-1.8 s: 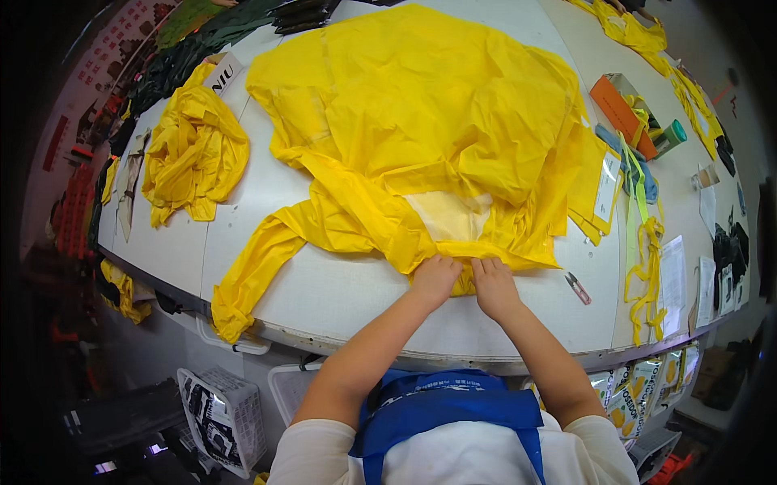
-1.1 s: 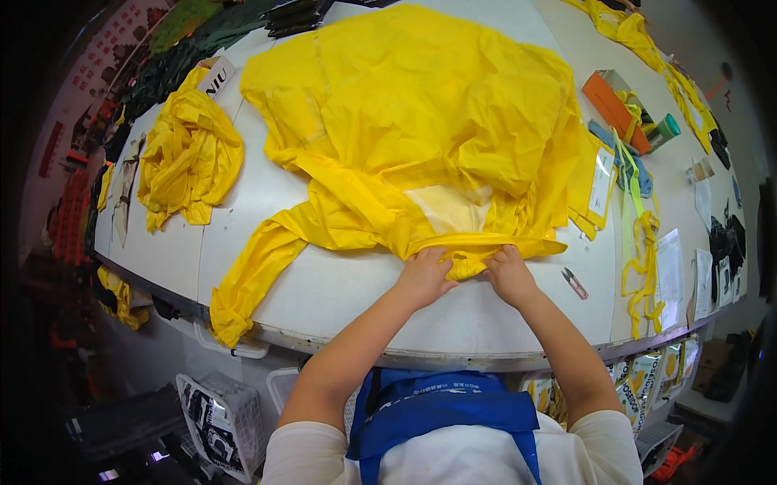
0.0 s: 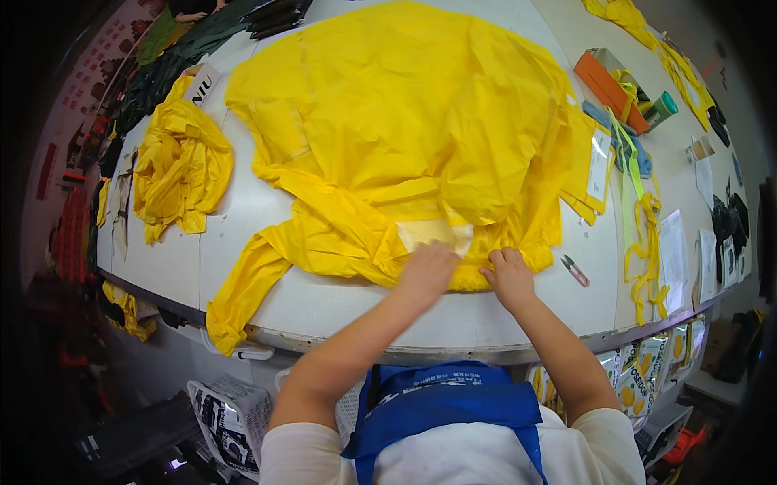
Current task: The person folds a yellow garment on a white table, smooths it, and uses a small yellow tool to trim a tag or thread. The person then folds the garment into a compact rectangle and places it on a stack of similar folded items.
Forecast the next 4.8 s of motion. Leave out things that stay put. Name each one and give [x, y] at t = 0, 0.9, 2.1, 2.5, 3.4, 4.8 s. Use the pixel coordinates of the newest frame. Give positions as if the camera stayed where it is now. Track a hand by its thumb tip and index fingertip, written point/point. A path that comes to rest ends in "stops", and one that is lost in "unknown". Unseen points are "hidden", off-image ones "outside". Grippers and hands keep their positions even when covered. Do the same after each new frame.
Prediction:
yellow zippered rain jacket: [401, 155] [412, 166] [374, 132] [302, 188] [358, 224] [319, 278]
left hand: [454, 269]/[453, 260] [493, 299]/[488, 297] [187, 274]/[190, 272] [483, 326]/[485, 317] [370, 235]/[373, 223] [353, 359]/[332, 339]
right hand: [488, 273]/[494, 261] [506, 304]/[508, 297] [523, 168]/[506, 153] outside [427, 300]/[407, 277] [395, 167]/[399, 165]

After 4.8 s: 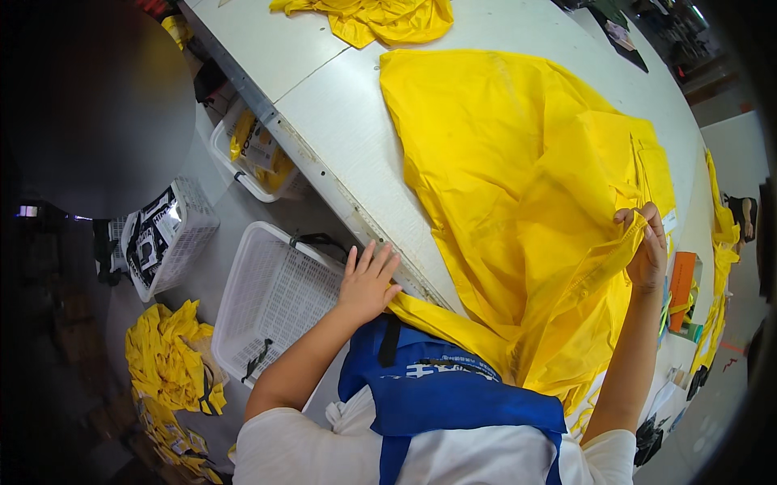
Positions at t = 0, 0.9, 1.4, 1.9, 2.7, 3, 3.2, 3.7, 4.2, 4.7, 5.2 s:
yellow zippered rain jacket: [534, 224] [529, 231] [538, 231] [609, 268] [564, 236] [547, 223] [545, 220] [520, 207] [531, 209] [531, 209] [511, 193]
loose yellow thread: hidden [353, 305] hidden hidden hidden hidden hidden [301, 212] hidden hidden hidden
left hand: [398, 287]/[397, 255] [304, 233]/[307, 232] [431, 300]/[434, 316] [523, 317]/[507, 347] [516, 335]/[507, 330] [504, 344]/[497, 338] [487, 351]/[485, 348] [268, 194]/[271, 199] [349, 208]/[346, 207] [540, 254]/[534, 244] [414, 184]/[410, 182]
right hand: [645, 228]/[640, 225] [614, 218]/[612, 213] [465, 352]/[459, 339] [568, 345]/[555, 347] [552, 316]/[550, 305] [534, 294]/[540, 280] [531, 298]/[533, 289] [527, 311]/[532, 301] [544, 312]/[553, 286] [559, 251]/[555, 227] [519, 238]/[524, 236]

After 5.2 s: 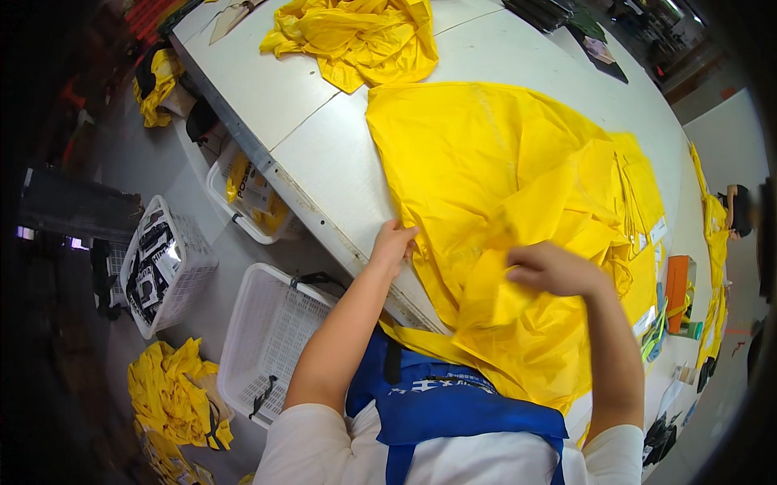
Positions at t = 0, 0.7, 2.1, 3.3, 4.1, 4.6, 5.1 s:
yellow zippered rain jacket: [504, 230] [485, 227] [497, 241] [507, 266] [538, 254] [502, 259] [503, 259]
left hand: [412, 227]/[408, 225] [440, 287]/[428, 244] [480, 300]/[484, 293] [340, 173]/[366, 163] [381, 114]/[405, 69] [349, 137]/[367, 98] [348, 141]/[363, 99]
right hand: [512, 277]/[517, 274] [464, 299]/[467, 299] [497, 305]/[501, 301] [602, 361]/[605, 357] [598, 363]/[603, 352] [585, 399]/[590, 397] [568, 405]/[571, 396]

